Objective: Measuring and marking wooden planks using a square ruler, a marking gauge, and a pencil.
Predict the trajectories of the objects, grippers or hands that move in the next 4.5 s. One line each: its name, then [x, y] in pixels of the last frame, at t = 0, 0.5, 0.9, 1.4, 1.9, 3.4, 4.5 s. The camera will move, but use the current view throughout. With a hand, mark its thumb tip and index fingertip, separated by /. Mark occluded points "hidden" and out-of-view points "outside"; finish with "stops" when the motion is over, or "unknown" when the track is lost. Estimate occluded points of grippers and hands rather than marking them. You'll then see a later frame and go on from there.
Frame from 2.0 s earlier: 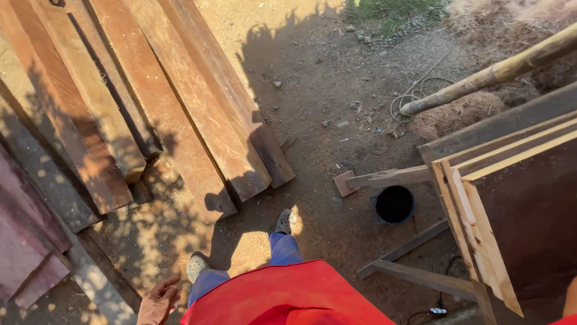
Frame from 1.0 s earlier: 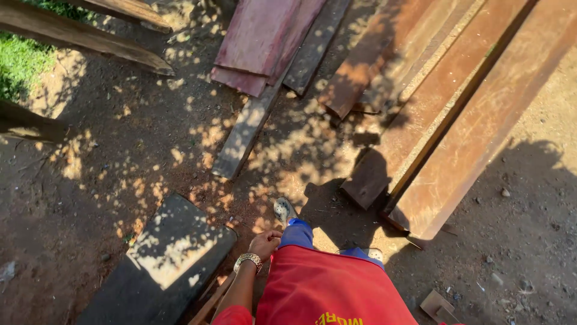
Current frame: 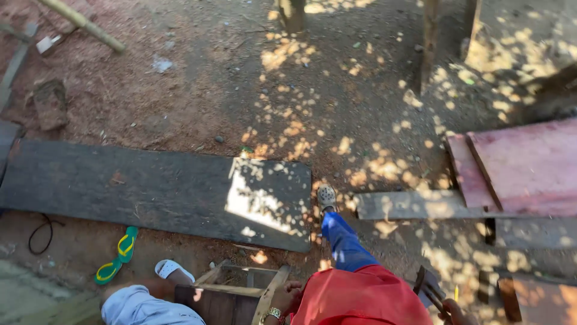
wooden marking gauge: [428, 285] [408, 197] [392, 176] hidden hidden outside outside
yellow pencil: [456, 294] [428, 193] [413, 169] hidden hidden [7, 101] outside
left hand: [301, 280]/[302, 278] [263, 259]/[265, 252] [265, 248]/[266, 242] [218, 201]/[220, 200] [269, 216]/[267, 214] [73, 203]/[81, 202] [22, 137]/[28, 139]
right hand: [442, 304]/[435, 311] [427, 215]/[430, 231] [402, 171]/[406, 185] unknown

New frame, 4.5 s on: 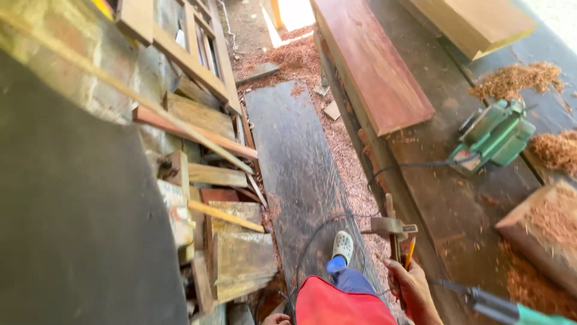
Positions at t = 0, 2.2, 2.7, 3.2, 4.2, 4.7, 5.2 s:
wooden marking gauge: [390, 228] hidden hidden [502, 59] [512, 60] hidden hidden
yellow pencil: [410, 252] hidden hidden [503, 59] [507, 62] hidden hidden
wide reddish-brown plank: [469, 18] outside outside outside outside outside outside
L-shaped square ruler: hidden outside outside outside outside [413, 6] [408, 14]
left hand: [294, 314]/[295, 312] outside outside outside outside outside outside

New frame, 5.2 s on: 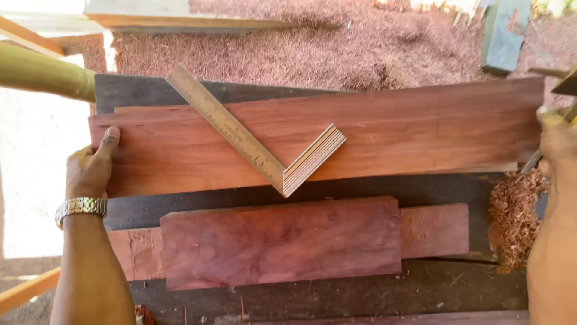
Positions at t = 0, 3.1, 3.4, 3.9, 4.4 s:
wide reddish-brown plank: [320, 138] [265, 115] stops
L-shaped square ruler: [269, 162] [256, 157] stops
plank with tenon ends: [282, 244] outside outside outside outside
left hand: [115, 130]/[115, 155] outside outside outside outside

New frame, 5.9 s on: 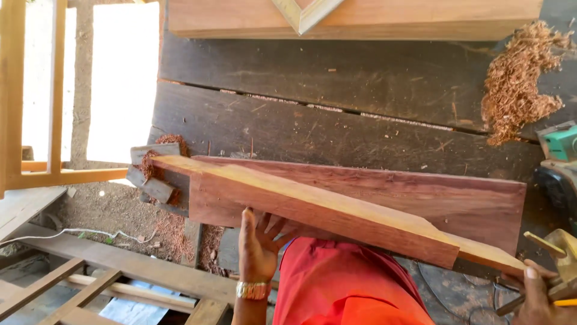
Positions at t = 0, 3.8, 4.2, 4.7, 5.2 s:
wooden marking gauge: [561, 258] [333, 261] [192, 264] [173, 192] [256, 174]
yellow pencil: [565, 302] [360, 317] outside [473, 323] [543, 231]
plank with tenon ends: [325, 215] [342, 213] stops
left hand: [243, 215]/[254, 203] [220, 314]/[230, 283] [193, 306]/[216, 275] [185, 218]/[189, 209] [261, 202]/[262, 180]
right hand: [533, 269]/[532, 269] [325, 295]/[327, 277] [207, 302]/[218, 277] [481, 317]/[473, 304] [538, 243]/[545, 241]

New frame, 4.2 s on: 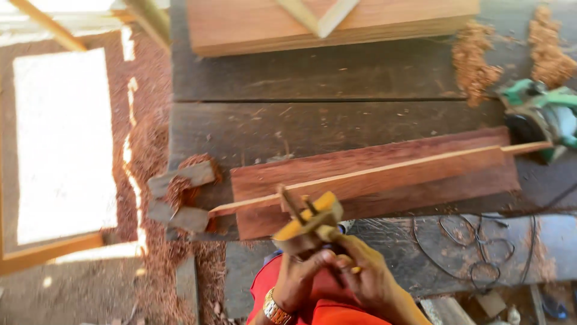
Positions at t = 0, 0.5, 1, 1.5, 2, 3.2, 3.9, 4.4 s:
wooden marking gauge: [308, 225] [266, 169] [346, 133] [475, 121] outside [475, 161] [469, 184] [459, 184]
yellow pencil: [355, 269] [511, 230] [511, 167] [528, 171] stops
plank with tenon ends: [392, 179] [392, 179] [392, 179] [392, 179] [392, 169] [396, 164] [377, 122] [402, 115]
left hand: [330, 255]/[332, 230] [280, 193]/[281, 184] [356, 155]/[348, 140] [494, 150]/[489, 145] [417, 189]/[412, 142] [401, 181]/[407, 151] [380, 152]/[368, 122] [410, 141]/[395, 117]
right hand: [339, 250]/[335, 230] [516, 222]/[505, 217] [513, 175]/[517, 173] [525, 176]/[514, 168] [573, 185]/outside [474, 190]/[499, 169] [467, 196]/[482, 183] [470, 195]/[473, 179]

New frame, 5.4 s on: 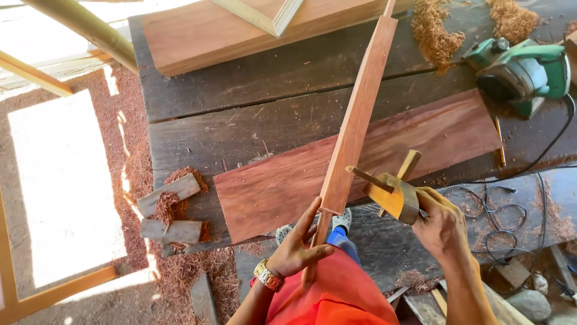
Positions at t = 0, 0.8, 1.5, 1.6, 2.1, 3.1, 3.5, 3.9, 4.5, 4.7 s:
wooden marking gauge: [394, 197] [361, 222] [358, 219] [358, 219] [356, 219] [356, 223] stops
plank with tenon ends: [358, 117] [351, 136] [347, 138] [346, 138] [345, 142] [343, 148] stops
left hand: [331, 251]/[319, 198] [300, 222]/[310, 212] [328, 262]/[323, 221] [327, 259]/[322, 219] [322, 259]/[320, 222] [289, 199]/[296, 192] [296, 200]/[301, 192] [309, 204]/[314, 198] [325, 212]/[328, 206] [315, 209]/[320, 201]
right hand: [409, 204]/[410, 192] [378, 233]/[377, 216] [378, 231]/[379, 221] [376, 231]/[378, 220] [377, 230]/[378, 220] [376, 232]/[380, 222] [378, 236]/[379, 222] [372, 236]/[374, 222] stops

